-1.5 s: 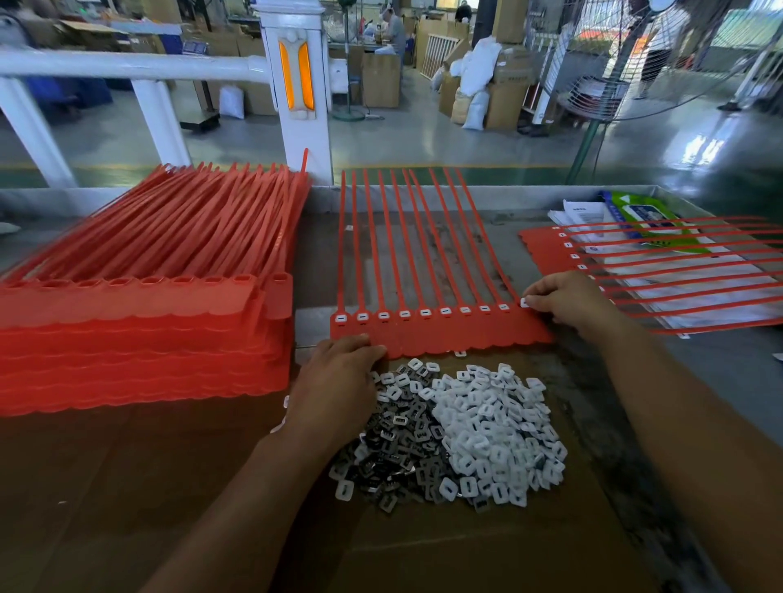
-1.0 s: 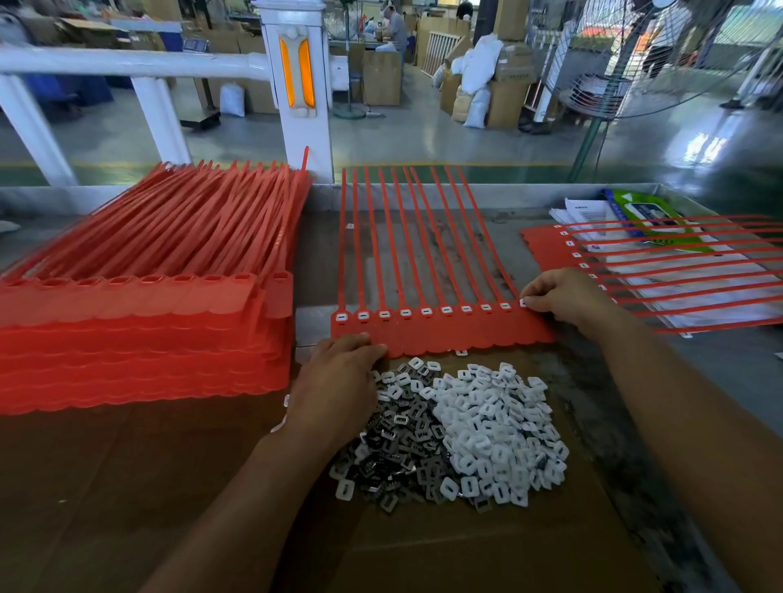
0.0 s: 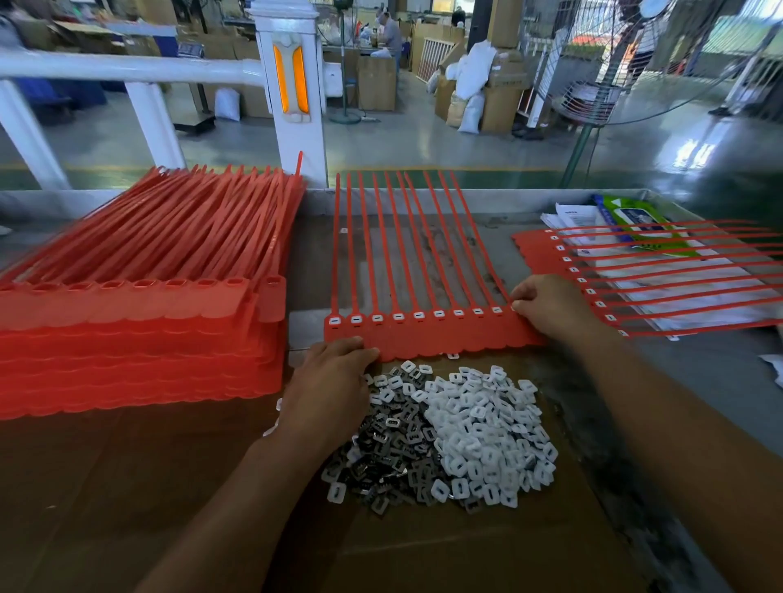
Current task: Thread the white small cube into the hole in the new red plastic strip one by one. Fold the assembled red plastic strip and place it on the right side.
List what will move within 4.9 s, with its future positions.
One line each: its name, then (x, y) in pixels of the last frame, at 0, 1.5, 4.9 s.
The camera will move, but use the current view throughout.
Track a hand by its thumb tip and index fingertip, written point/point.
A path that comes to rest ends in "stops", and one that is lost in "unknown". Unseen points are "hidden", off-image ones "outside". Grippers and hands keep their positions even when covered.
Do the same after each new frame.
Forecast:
red plastic seal strip with white inserts: (416, 293) (401, 248) (398, 245)
red plastic seal strip: (152, 268) (152, 268) (423, 295)
left hand: (360, 365)/(379, 330) (363, 363)/(371, 329) (272, 287)/(325, 289)
right hand: (508, 303)/(507, 295) (455, 294)/(442, 281) (526, 294)/(524, 274)

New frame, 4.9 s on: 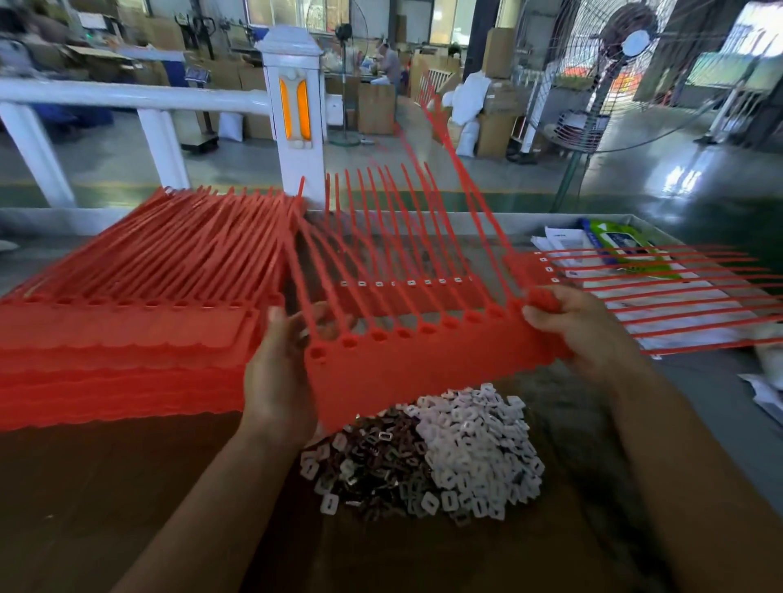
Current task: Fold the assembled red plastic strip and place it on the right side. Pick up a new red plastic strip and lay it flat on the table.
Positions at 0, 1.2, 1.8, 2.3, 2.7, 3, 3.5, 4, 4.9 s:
small black cube insert: hidden hidden hidden hidden hidden hidden (394, 380) (335, 329) (327, 338)
left hand: (272, 304)/(323, 307) (328, 364)/(338, 319) (317, 371)/(349, 351) (321, 381)/(349, 364) (329, 382)/(354, 354) (328, 382)/(354, 351) (337, 383)/(358, 355) (342, 379)/(363, 360) (342, 375)/(361, 357)
right hand: (514, 313)/(511, 294) (499, 321)/(511, 303) (497, 342)/(500, 311) (414, 362)/(404, 360) (385, 383)/(376, 374) (385, 386)/(380, 380) (382, 375)/(376, 369) (341, 324)/(333, 327) (325, 334)/(322, 327)

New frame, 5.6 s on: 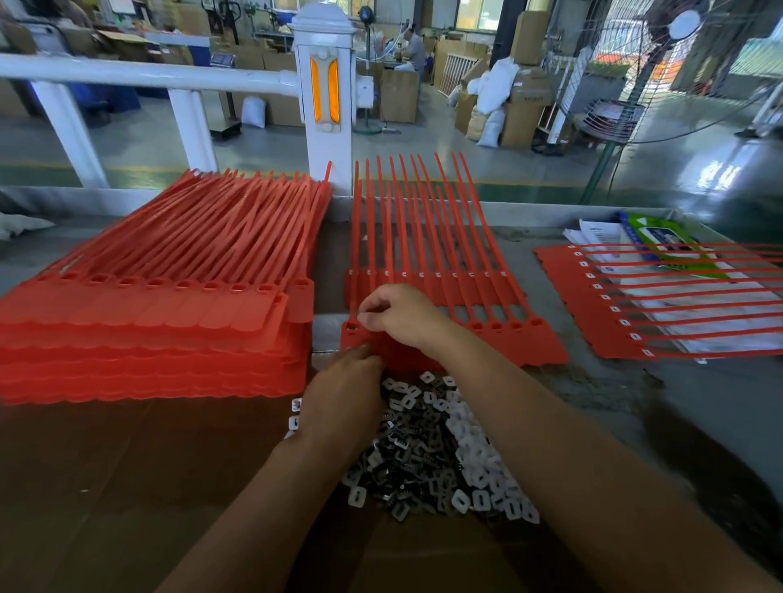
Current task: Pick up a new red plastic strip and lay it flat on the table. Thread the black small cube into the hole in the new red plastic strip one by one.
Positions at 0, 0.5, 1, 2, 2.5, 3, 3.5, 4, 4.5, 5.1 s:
small black cube insert: hidden hidden (411, 398) (371, 319) (371, 325) stops
small black cube insert: hidden hidden hidden hidden hidden hidden hidden hidden (409, 393) (399, 318)
left hand: (370, 371)/(389, 354) (371, 369)/(384, 352) (372, 371)/(383, 354) (367, 371)/(386, 354) (366, 370)/(385, 353) (373, 373)/(390, 359) (375, 371)/(400, 349) stops
right hand: (356, 316)/(355, 312) (412, 403)/(402, 388) (408, 402)/(402, 392) (373, 314)/(368, 318) (374, 319)/(367, 320) (372, 323)/(369, 318) (398, 334)/(391, 329) (407, 395)/(404, 389) (401, 397)/(412, 393) (399, 313)/(396, 320)

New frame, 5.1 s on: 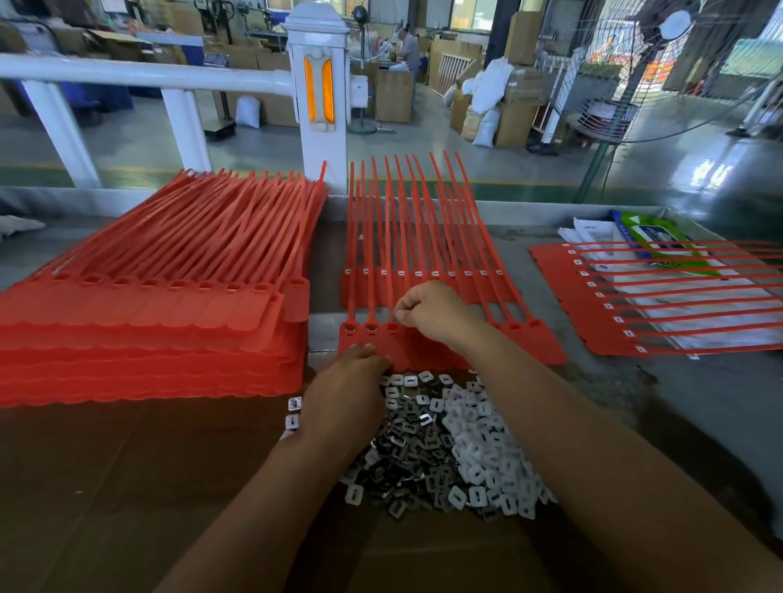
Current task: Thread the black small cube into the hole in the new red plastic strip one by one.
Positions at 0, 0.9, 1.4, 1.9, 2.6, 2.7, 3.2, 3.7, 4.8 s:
small black cube insert: hidden hidden hidden hidden (411, 383) (406, 391) (430, 360) (416, 318) (413, 327)
right hand: (395, 312)/(392, 319) (394, 320)/(392, 324) (401, 326)/(401, 326) (403, 401)/(395, 388) (402, 395)/(393, 388) (403, 393)/(400, 390) (430, 359)/(422, 355) (416, 317)/(410, 311) (412, 324)/(406, 318)

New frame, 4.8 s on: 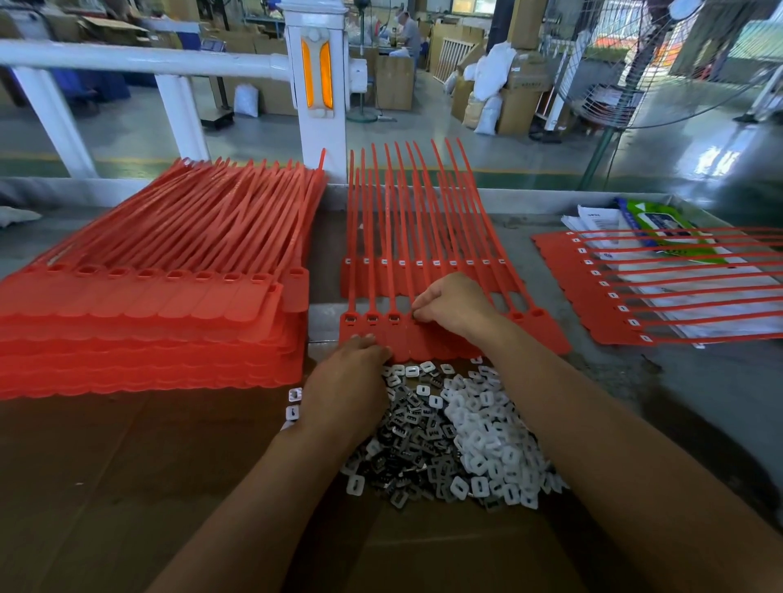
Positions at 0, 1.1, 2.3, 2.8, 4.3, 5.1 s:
small black cube insert: hidden (403, 376) (442, 320) (443, 307) (435, 316) (436, 317)
right hand: (413, 314)/(407, 308) (398, 375)/(394, 370) (433, 316)/(434, 323) (444, 300)/(437, 303) (434, 304)/(428, 312) (398, 390)/(392, 380)

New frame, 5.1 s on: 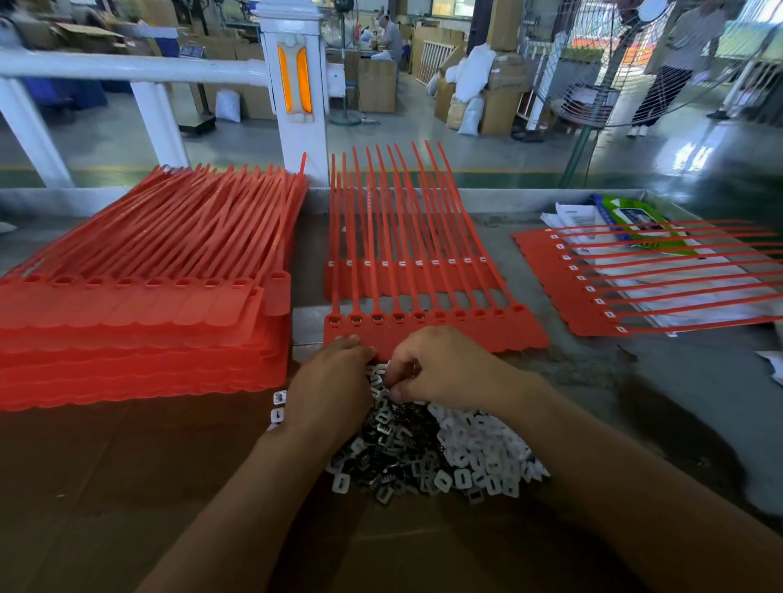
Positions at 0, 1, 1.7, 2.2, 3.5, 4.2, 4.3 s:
small black cube insert: (388, 389) (441, 314) (439, 309) (437, 314) hidden (438, 315) (438, 315)
right hand: (382, 389)/(376, 379) (440, 308)/(433, 311) (440, 308)/(435, 308) (437, 313)/(431, 314) (402, 370)/(398, 363) (387, 395)/(391, 390) (388, 386)/(395, 381)

